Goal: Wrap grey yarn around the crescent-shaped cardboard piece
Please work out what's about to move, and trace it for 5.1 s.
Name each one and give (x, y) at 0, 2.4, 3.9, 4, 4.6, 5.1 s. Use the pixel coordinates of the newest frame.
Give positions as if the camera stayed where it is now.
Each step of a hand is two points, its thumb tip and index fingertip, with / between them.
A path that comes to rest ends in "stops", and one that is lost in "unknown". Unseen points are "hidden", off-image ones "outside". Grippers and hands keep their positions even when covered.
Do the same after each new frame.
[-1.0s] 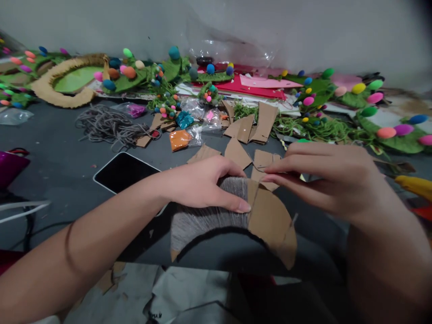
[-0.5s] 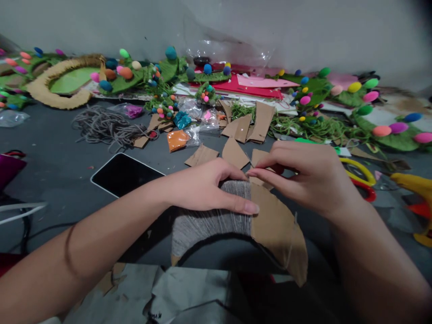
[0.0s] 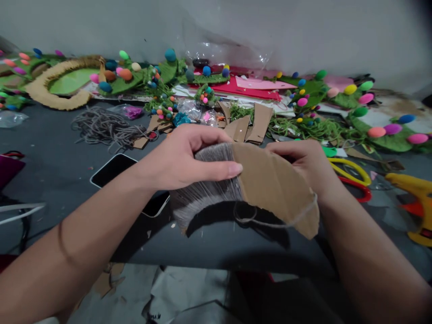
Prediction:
crescent-shaped cardboard piece: (240, 180) (233, 154) (230, 202) (231, 207) (240, 197) (233, 153)
grey yarn strand: (270, 222) hidden (239, 184) (239, 186) (245, 171) (242, 169)
left hand: (237, 170)/(235, 161) (236, 140)/(227, 142) (243, 195)/(243, 184) (246, 203)/(246, 190) (251, 194)/(259, 149) (233, 140)/(230, 134)

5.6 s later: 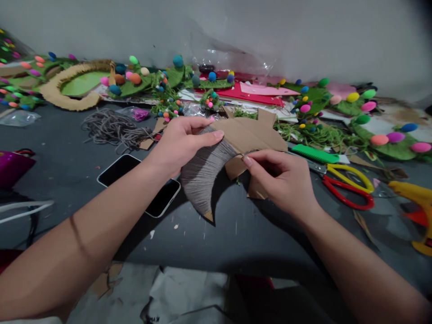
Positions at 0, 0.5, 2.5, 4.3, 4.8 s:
crescent-shaped cardboard piece: (226, 146) (224, 157) (233, 159) (243, 214) (235, 157)
grey yarn strand: (238, 155) (236, 166) (242, 175) (244, 183) (243, 174)
left hand: (228, 135)/(224, 133) (230, 147)/(229, 146) (236, 147)/(235, 140) (253, 207)/(269, 166) (233, 145)/(233, 137)
right hand: (246, 163)/(242, 163) (250, 173)/(246, 172) (247, 176)/(247, 169) (246, 172)/(246, 175) (247, 173)/(242, 173)

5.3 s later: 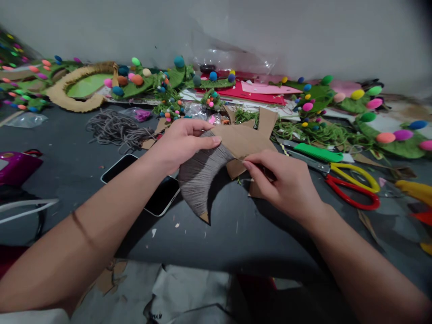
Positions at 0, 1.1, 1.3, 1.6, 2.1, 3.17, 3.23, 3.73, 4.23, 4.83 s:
crescent-shaped cardboard piece: (225, 148) (237, 220) (243, 225) (239, 224) (232, 227) (239, 210) (241, 217) (244, 200) (240, 151) (229, 148)
grey yarn strand: (238, 159) (239, 199) (238, 196) (237, 196) (256, 199) (243, 183) (243, 184) (247, 169) (244, 169) (243, 156)
left hand: (226, 141)/(224, 138) (249, 216)/(248, 205) (254, 224)/(250, 207) (251, 221)/(263, 180) (246, 229)/(258, 170) (249, 200)/(236, 193) (254, 205)/(235, 195) (253, 188)/(246, 179) (237, 138)/(238, 139) (232, 135)/(227, 141)
right hand: (248, 169)/(244, 168) (240, 198)/(242, 194) (238, 197)/(243, 191) (235, 194)/(243, 191) (255, 212)/(251, 203) (244, 187)/(257, 196) (243, 187)/(256, 195) (250, 166)/(259, 181) (245, 169)/(242, 166) (251, 163)/(249, 165)

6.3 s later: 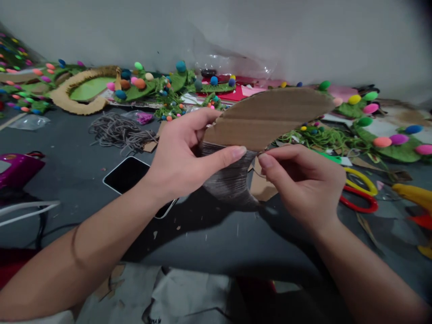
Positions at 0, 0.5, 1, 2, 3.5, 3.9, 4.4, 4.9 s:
crescent-shaped cardboard piece: (236, 148) (218, 139) (252, 151) (250, 156) (229, 142) (232, 141) (232, 139) (240, 135)
grey yarn strand: (255, 164) (234, 139) hidden hidden (262, 164) (246, 165) (250, 158) (253, 169)
left hand: (250, 147)/(236, 124) (229, 130)/(222, 114) (242, 167)/(255, 146) (255, 181)/(240, 159) (238, 152)/(223, 142) (241, 149)/(230, 145) (226, 137)/(242, 153) (247, 152)/(236, 137)
right hand: (263, 159)/(261, 161) (287, 141)/(286, 138) (261, 164)/(244, 142) (246, 159)/(248, 158) (285, 145)/(284, 146) (246, 169)/(241, 167) (256, 179)/(256, 181) (256, 178)/(258, 179)

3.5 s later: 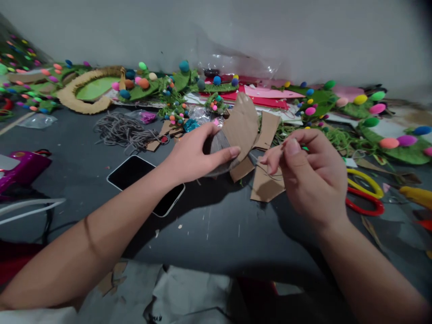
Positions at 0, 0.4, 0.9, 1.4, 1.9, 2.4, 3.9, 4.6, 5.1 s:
crescent-shaped cardboard piece: (231, 142) (234, 141) (235, 139) (243, 134) (239, 131) (245, 128) (229, 150) (244, 146) (250, 147)
grey yarn strand: (265, 164) (249, 165) (252, 158) (255, 169) (247, 165) (265, 130) (242, 171) (250, 164) (250, 168)
left hand: (240, 152)/(225, 141) (243, 149)/(232, 144) (229, 137)/(244, 153) (249, 152)/(238, 137) (250, 149)/(233, 134) (275, 230)/(247, 219) (240, 181)/(240, 171) (242, 173)/(247, 155) (236, 174)/(247, 146)
right hand: (288, 145)/(287, 146) (248, 169)/(243, 167) (258, 179)/(258, 181) (258, 178)/(260, 179) (250, 169)/(252, 172) (269, 143)/(270, 158) (251, 179)/(245, 175) (256, 165)/(262, 160) (253, 168)/(264, 175)

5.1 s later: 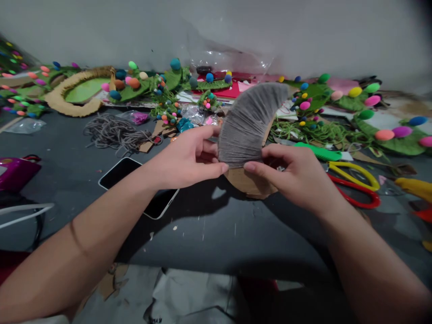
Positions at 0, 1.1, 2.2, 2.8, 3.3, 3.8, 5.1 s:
crescent-shaped cardboard piece: (243, 144) (226, 137) (226, 121) (230, 129) (219, 111) (237, 128) (248, 142)
grey yarn strand: (243, 166) (241, 157) (238, 144) (238, 152) (234, 133) (252, 153) (257, 161)
scissors with red and yellow handles: (343, 180) (343, 180) (328, 171) (317, 175) (342, 169) (335, 175) (335, 175)
left hand: (229, 172)/(239, 144) (226, 146)/(226, 136) (227, 141)/(225, 128) (229, 147)/(229, 134) (221, 127)/(218, 116) (239, 145)/(236, 131) (246, 159)/(243, 141)
right hand: (247, 166)/(258, 173) (271, 154)/(269, 156) (327, 184)/(349, 167) (315, 188)/(355, 191) (337, 177)/(358, 172) (316, 171)/(316, 165) (325, 182)/(320, 177)

